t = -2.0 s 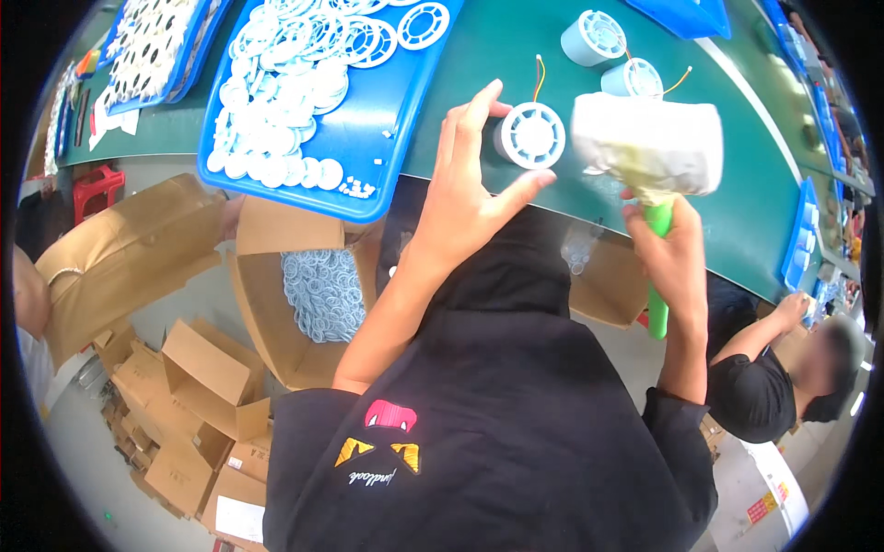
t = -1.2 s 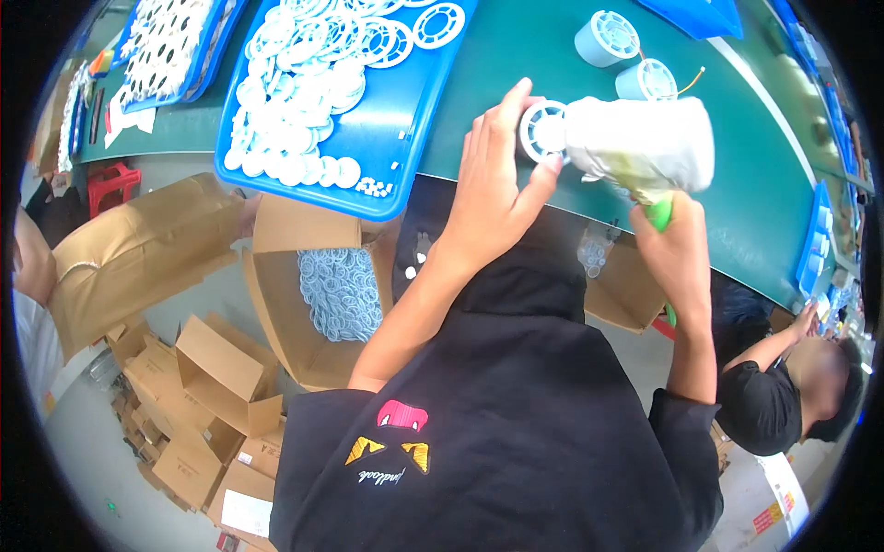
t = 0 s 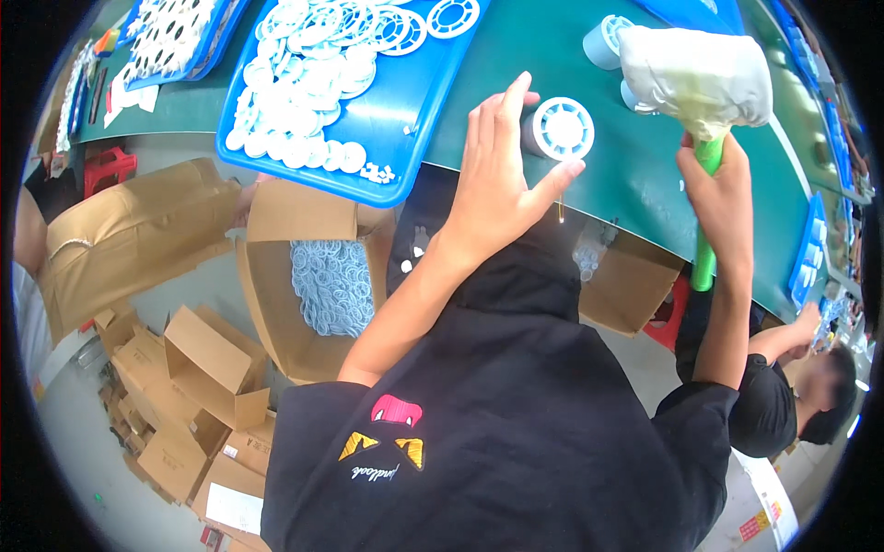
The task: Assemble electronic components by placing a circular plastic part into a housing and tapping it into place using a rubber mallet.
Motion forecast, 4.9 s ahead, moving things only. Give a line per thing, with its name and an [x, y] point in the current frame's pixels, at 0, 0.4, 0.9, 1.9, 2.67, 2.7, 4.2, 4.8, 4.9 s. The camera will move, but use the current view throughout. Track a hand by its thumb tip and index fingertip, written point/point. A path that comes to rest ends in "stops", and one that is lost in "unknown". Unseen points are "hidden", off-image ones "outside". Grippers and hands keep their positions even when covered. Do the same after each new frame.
green-handled mallet with white wrapped head: [702, 105] [642, 82] [717, 78] [688, 184] [744, 171] stops
pale blue cylindrical housing with wire: [558, 131] [556, 131] [616, 147] [719, 184] stops
pale blue cylindrical housing with wire: [605, 43] [605, 43] [605, 43] [591, 112] hidden hidden [569, 128] [570, 135] [572, 137]
left hand: [564, 165]/[524, 79] [554, 163]/[517, 75] [617, 177]/[592, 105] [580, 142]/[561, 70] [552, 166]/[565, 116] [552, 164]/[567, 114] [554, 163]/[555, 97] [564, 166]/[553, 101] [567, 165]/[558, 102]
right hand: [673, 154]/[673, 125] [662, 132]/[659, 98] [708, 133]/[708, 104] [684, 215]/[701, 207] [525, 122]/[534, 107] [481, 118]/[489, 102] [566, 161]/[572, 139] [447, 50]/[450, 26] [458, 48]/[467, 27]

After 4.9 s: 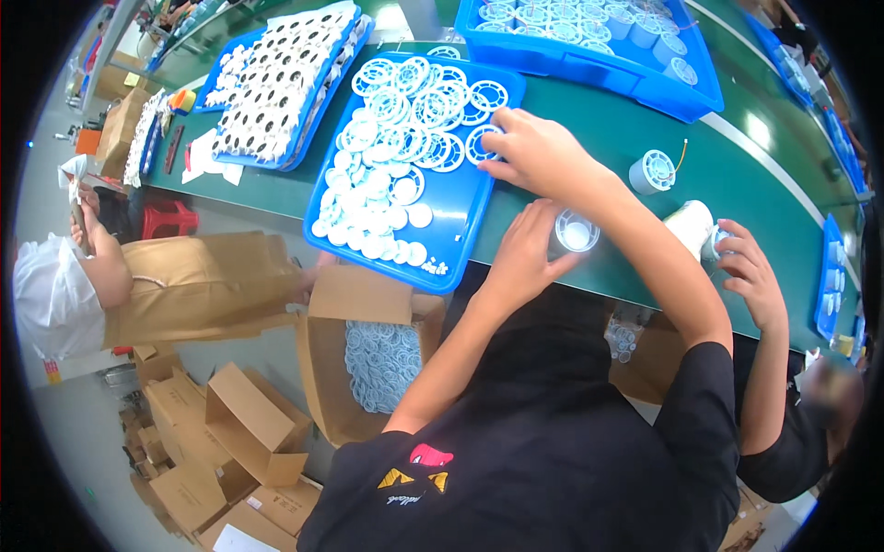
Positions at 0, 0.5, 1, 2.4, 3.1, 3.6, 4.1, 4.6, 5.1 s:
green-handled mallet with white wrapped head: [689, 228] [689, 228] [689, 228] [680, 244] [669, 228] [664, 211] [658, 196] [663, 184] [611, 191]
pale blue cylindrical housing with wire: [575, 230] [572, 227] [558, 214] [561, 216] [569, 218] [574, 213] [572, 215] [570, 218] [570, 225]
pale blue slotted plastic ring: [485, 145] [569, 142] [579, 138] [565, 214] [572, 215] [576, 210] [575, 212] [573, 216] [572, 222]
small round plastic cap: [576, 235] [575, 231] [561, 218] [568, 213] [574, 214] [578, 210] [576, 212] [574, 215] [573, 224]
left hand: [579, 253]/[567, 202] [572, 251]/[562, 202] [568, 235]/[546, 192] [571, 240]/[554, 187] [573, 253]/[558, 183] [576, 246]/[541, 173] [576, 244]/[542, 173] [574, 249]/[540, 173] [571, 249]/[535, 172]
right hand: [488, 164]/[494, 145] [566, 138]/[561, 128] [571, 157]/[578, 130] [684, 254]/[692, 241] [671, 248]/[648, 255] [672, 226]/[644, 236] [661, 210]/[640, 222] [659, 205]/[634, 215] [628, 209]/[627, 208]

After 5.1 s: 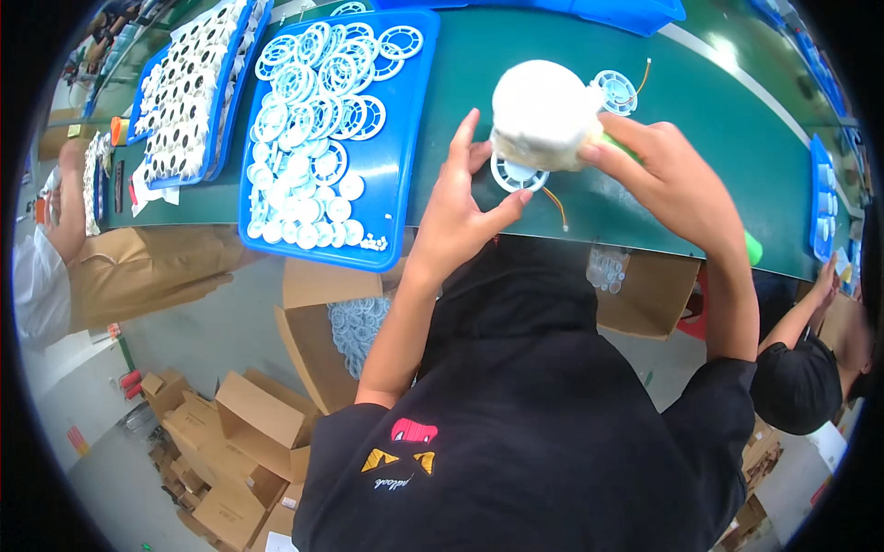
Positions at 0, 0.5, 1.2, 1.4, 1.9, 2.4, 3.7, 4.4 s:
green-handled mallet with white wrapped head: [559, 124] [674, 209] [644, 164] stops
pale blue cylindrical housing with wire: [519, 170] [680, 146] [680, 146] [680, 146] [680, 146] [680, 146] hidden hidden
pale blue cylindrical housing with wire: [612, 94] [612, 94] [499, 146] [494, 154] [501, 158] [498, 155] [503, 162] hidden
pale blue slotted plastic ring: [519, 167] [688, 141] [688, 141] [688, 141] [688, 141] hidden hidden hidden
small round plastic cap: [519, 170] [599, 153] [688, 141] [688, 141] [688, 141] hidden hidden hidden
small round plastic cap: [351, 185] [351, 185] [351, 185] [351, 185] [351, 185] [351, 185] [508, 139] hidden
left hand: [527, 195]/[472, 113] [601, 184]/[591, 148] [536, 166]/[500, 121] [528, 172]/[483, 125] [536, 169]/[489, 127] [534, 171]/[492, 125] [519, 184]/[503, 120] [531, 186]/[513, 125]
right hand: [586, 142]/[587, 140] [672, 237]/[678, 213] [662, 189]/[680, 165] [509, 168]/[520, 126] [537, 113]/[520, 100] [497, 78]/[491, 57] [504, 148]/[496, 135] [369, 135]/[351, 113]

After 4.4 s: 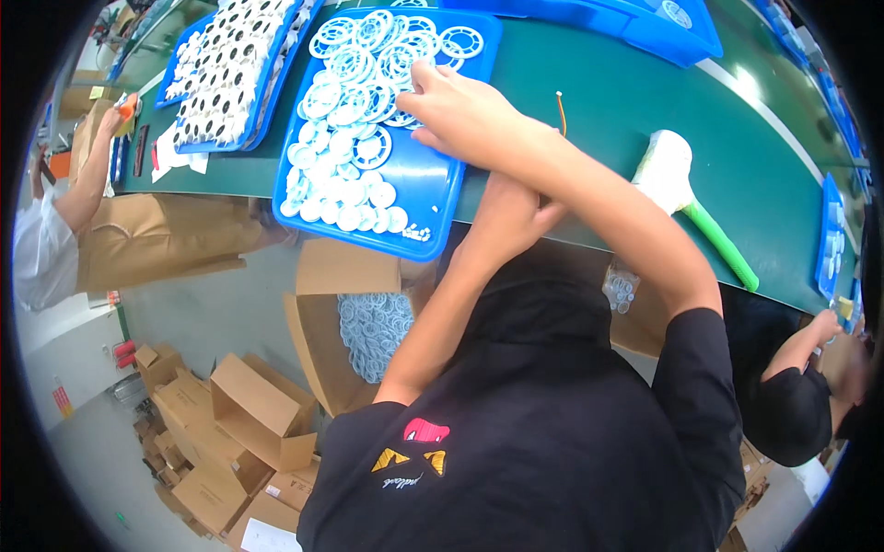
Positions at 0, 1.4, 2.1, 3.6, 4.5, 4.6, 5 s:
green-handled mallet with white wrapped head: [674, 188] [674, 188] [674, 188] [668, 157] [658, 166] [641, 153] [666, 138]
pale blue slotted plastic ring: [402, 108] [553, 168] [555, 165] [554, 167] [553, 163] [547, 163] [558, 163]
left hand: [571, 197]/[560, 139] [557, 195]/[539, 143] [564, 188]/[537, 152] [573, 198]/[548, 137] [558, 192]/[526, 127] [557, 190]/[521, 123] [568, 188]/[522, 120]
right hand: [420, 129]/[406, 106] [544, 193]/[565, 137] [535, 180]/[577, 142] [656, 186]/[651, 183] [642, 191]/[638, 192] [641, 181]/[637, 181] [648, 160]/[645, 170]

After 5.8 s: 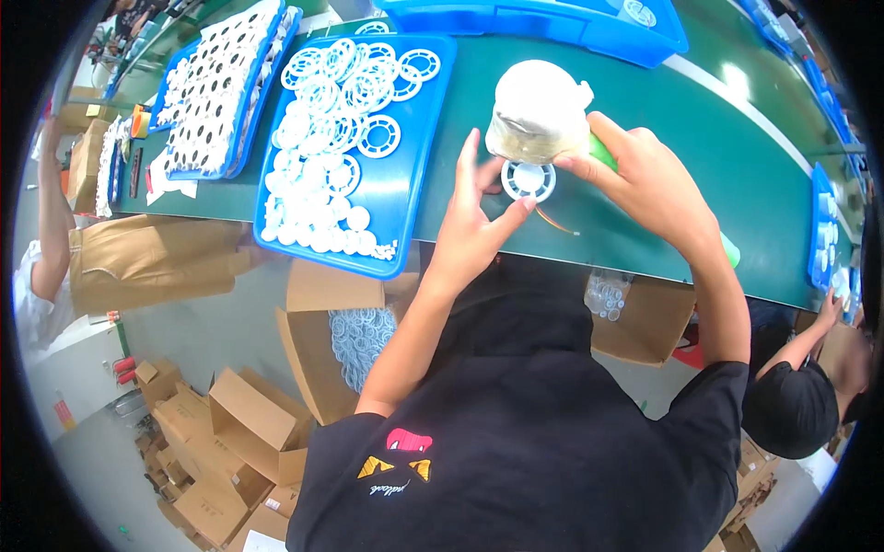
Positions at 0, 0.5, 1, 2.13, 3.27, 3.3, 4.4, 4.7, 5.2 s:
green-handled mallet with white wrapped head: [555, 121] [599, 128] [597, 145] [636, 165] [654, 165] stops
pale blue cylindrical housing with wire: [528, 179] [686, 163] [710, 183] stops
pale blue cylindrical housing with wire: hidden hidden hidden hidden [558, 136] [548, 148] [546, 188] [547, 186] [556, 184]
pale blue cylindrical housing with wire: hidden hidden hidden hidden [539, 64] [530, 85] [524, 92] stops
pale blue cylindrical housing with wire: hidden hidden hidden hidden [591, 99] [579, 116] [566, 115] stops
pale blue cylindrical housing with wire: hidden hidden hidden hidden [480, 112] [480, 112] [498, 126] stops
pale blue slotted plastic ring: [529, 178] [692, 161] [718, 182] stops
small round plastic cap: [529, 178] [692, 161] [718, 182] stops
small round plastic cap: hidden hidden hidden hidden hidden hidden [357, 216] [357, 216] [425, 204]
left hand: [531, 201]/[470, 132] [647, 229]/[659, 188] [614, 170]/[621, 99] [503, 8]/outside [536, 118]/[577, 87] [532, 129]/[570, 97] [546, 212]/[528, 157] [554, 212]/[527, 159] [562, 207]/[527, 159]
right hand: [559, 162]/[587, 144] [605, 165]/[624, 148] [604, 174]/[618, 147] [641, 197]/[661, 168] [659, 195]/[675, 167] [659, 194]/[674, 166] [532, 211]/[563, 169] [442, 237]/[420, 213] [383, 226]/[377, 209]

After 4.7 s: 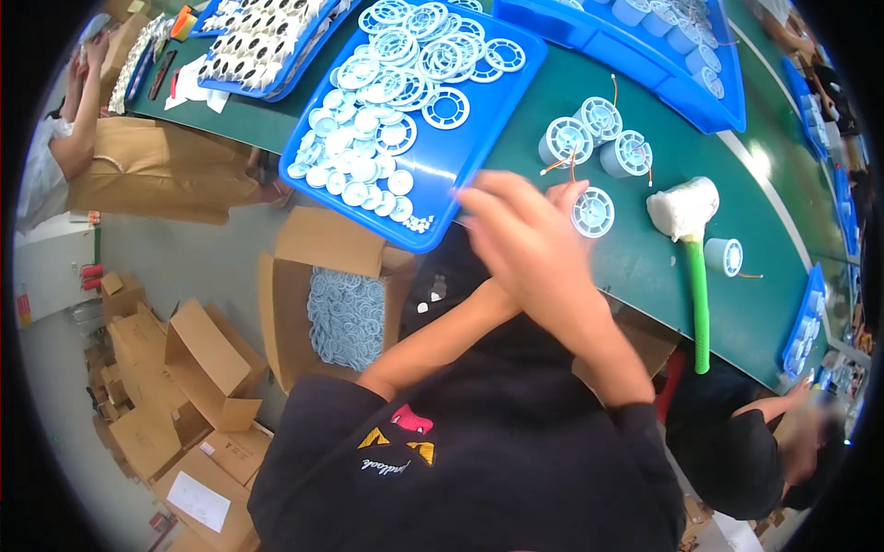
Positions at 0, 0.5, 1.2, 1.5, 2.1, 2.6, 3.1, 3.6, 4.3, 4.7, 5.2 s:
pale blue slotted plastic ring: [445, 108] [445, 108] [445, 108] [451, 103] [618, 246] [594, 218] [591, 218] [594, 221] stops
small round plastic cap: [401, 182] [477, 192] [590, 215] [593, 204] [587, 215] [588, 219] [587, 218] [590, 222] stops
right hand: [489, 229]/[479, 199] [429, 199]/[431, 180] [595, 212]/[598, 195] [454, 133]/[448, 120] [627, 237]/[619, 222] [601, 200]/[594, 193] [601, 198]/[595, 191] [601, 200]/[594, 196] [604, 202]/[602, 199] stops

